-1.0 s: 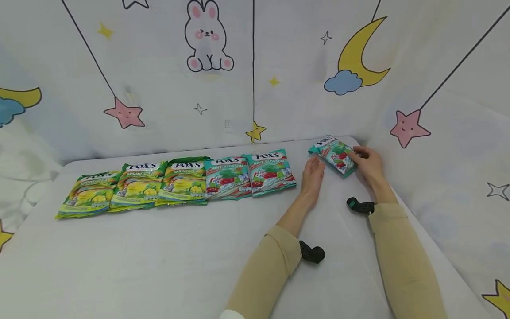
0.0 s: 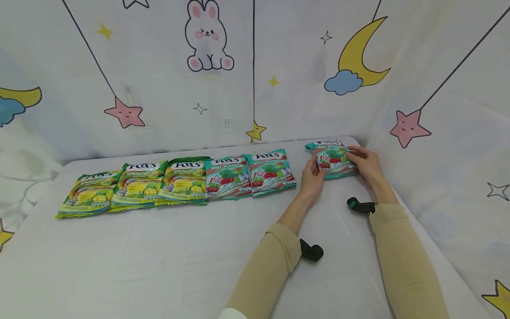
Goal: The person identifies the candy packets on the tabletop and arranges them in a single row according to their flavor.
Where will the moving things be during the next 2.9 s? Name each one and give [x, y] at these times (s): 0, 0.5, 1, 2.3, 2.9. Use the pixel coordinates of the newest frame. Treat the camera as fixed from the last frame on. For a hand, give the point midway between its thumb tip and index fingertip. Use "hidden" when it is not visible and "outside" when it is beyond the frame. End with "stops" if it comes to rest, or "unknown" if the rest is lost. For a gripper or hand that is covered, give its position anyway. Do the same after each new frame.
teal Fox's candy packet: [333, 159] [332, 162] [329, 164] [313, 164] [312, 164]
left hand: [323, 161] [322, 164] [316, 167] [304, 166] [303, 167]
right hand: [350, 150] [348, 151] [345, 153] [329, 155] [326, 156]

